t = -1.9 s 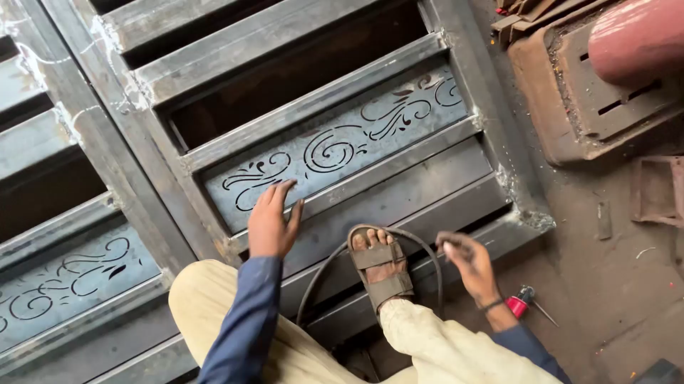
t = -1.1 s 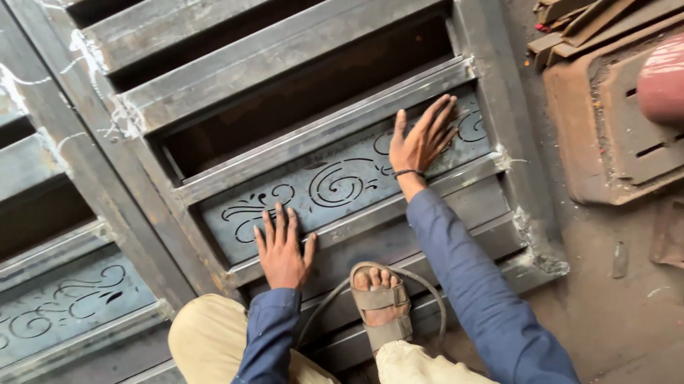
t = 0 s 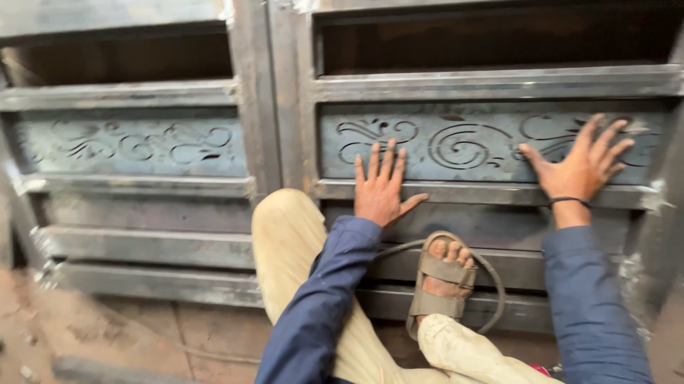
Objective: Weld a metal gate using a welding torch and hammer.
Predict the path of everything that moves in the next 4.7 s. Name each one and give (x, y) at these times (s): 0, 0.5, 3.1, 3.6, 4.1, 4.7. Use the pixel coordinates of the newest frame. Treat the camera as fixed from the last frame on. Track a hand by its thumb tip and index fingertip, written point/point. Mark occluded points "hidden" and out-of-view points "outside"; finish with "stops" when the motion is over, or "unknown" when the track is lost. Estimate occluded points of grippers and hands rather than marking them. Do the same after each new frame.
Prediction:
red welding electrode holder with cable: (541, 371) (541, 371) hidden (636, 339) (645, 366) (649, 378)
left hand: (426, 197)/(401, 148) (434, 198)/(417, 149) outside unknown
right hand: (519, 149)/(606, 112) (525, 174)/(615, 141) unknown

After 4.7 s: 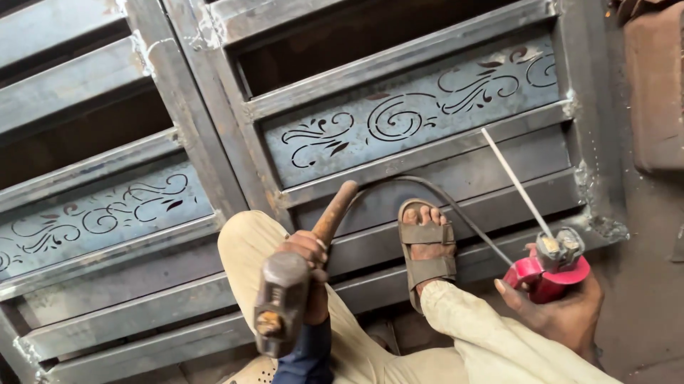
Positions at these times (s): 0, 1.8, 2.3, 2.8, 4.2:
red welding electrode holder with cable: (553, 271) hidden hidden hidden (640, 183)
hammer with wooden handle: (299, 272) (279, 231) (259, 248) (246, 224) outside
left hand: (329, 270)/(313, 260) (275, 205)/(292, 205) (247, 223)/(269, 228) (246, 253)/(243, 189) (666, 113)/(680, 48)

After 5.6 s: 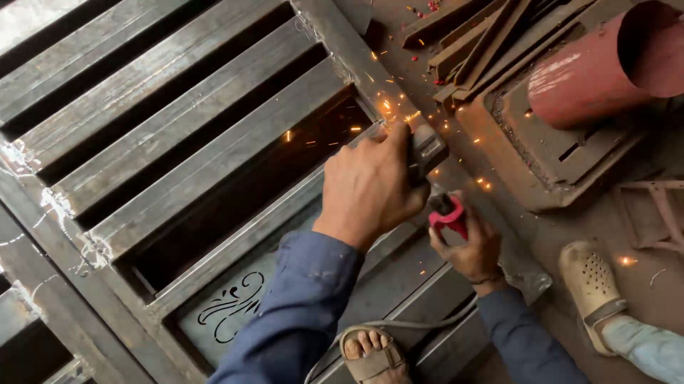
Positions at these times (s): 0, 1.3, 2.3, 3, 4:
red welding electrode holder with cable: (448, 214) (439, 203) (438, 212) stops
right hand: (433, 226)/(459, 191) (422, 216)/(442, 174) (420, 216)/(436, 185) stops

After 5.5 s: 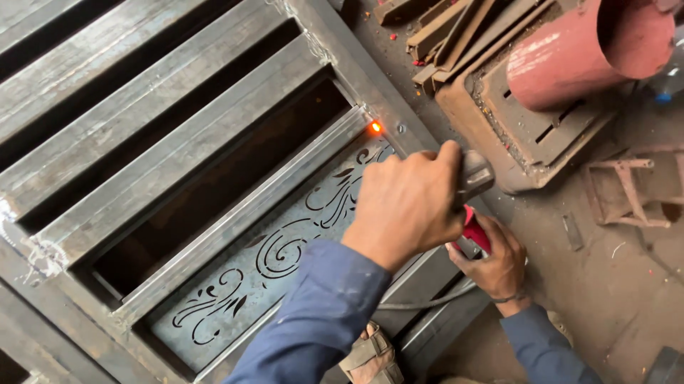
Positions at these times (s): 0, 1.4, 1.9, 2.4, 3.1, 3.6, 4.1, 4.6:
red welding electrode holder with cable: (473, 230) (474, 241) (472, 240) (475, 240) (482, 237) (456, 220) (429, 203) (466, 235)
hammer with wooden handle: (468, 176) (486, 171) (486, 169) (487, 168) (489, 169) (437, 167) (396, 165) (406, 242)
left hand: (455, 209)/(440, 165) (464, 201)/(454, 163) (476, 206)/(455, 159) (468, 199)/(452, 163) (470, 202)/(456, 161) (417, 185)/(390, 153) (396, 183)/(375, 157) (394, 269)/(393, 224)
right hand: (451, 244)/(474, 212) (448, 242)/(470, 217) (449, 242)/(470, 220) (448, 241)/(468, 220) (454, 238)/(476, 214) (427, 227)/(443, 209) (387, 216)/(406, 198) (452, 251)/(479, 222)

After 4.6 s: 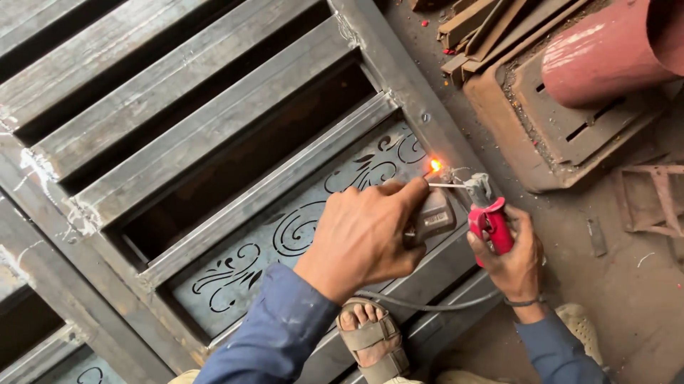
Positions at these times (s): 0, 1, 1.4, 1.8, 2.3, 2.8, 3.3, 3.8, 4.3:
red welding electrode holder with cable: (488, 219) (482, 244) (484, 250) (487, 247) hidden hidden hidden hidden hidden
hammer with wooden handle: (427, 218) (469, 200) (468, 198) stops
left hand: (412, 244)/(416, 197) (458, 234)/(442, 187) (454, 233)/(439, 190) (452, 230)/(440, 187) (448, 229)/(437, 187) (446, 226)/(436, 189) (446, 227)/(436, 186) (447, 225)/(436, 187) (448, 227)/(438, 181)
right hand: (471, 234)/(504, 207) (454, 249)/(478, 206) (450, 253)/(472, 213) (456, 250)/(475, 216) (453, 251)/(472, 221) (451, 250)/(469, 214) (452, 251)/(480, 209) (446, 251)/(474, 216) (447, 252)/(470, 225)

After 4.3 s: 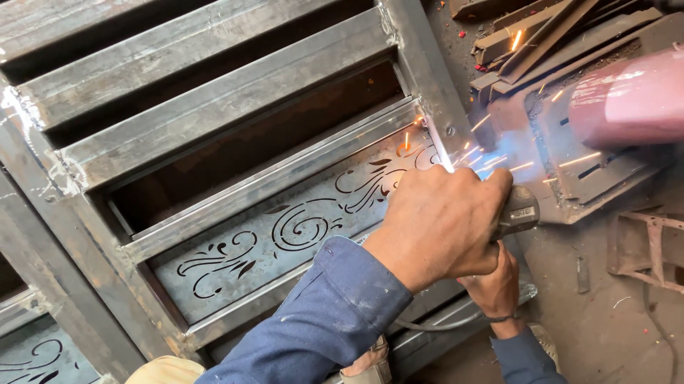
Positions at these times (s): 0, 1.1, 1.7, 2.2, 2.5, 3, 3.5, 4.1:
red welding electrode holder with cable: hidden (492, 253) (456, 243) (457, 167) (455, 195) (447, 276) (444, 278) (434, 284)
hammer with wooden handle: (514, 211) (509, 209) (365, 249) (199, 312) outside outside (361, 287) (410, 275)
left hand: (486, 239)/(486, 192) (493, 242)/(480, 193) (361, 287)/(360, 209) (217, 348)/(168, 335) outside outside (350, 327)/(356, 250) (381, 304)/(387, 255)
right hand: (450, 264)/(477, 242) (460, 249)/(488, 227) (445, 246)/(455, 222) (458, 164)/(460, 174) unknown

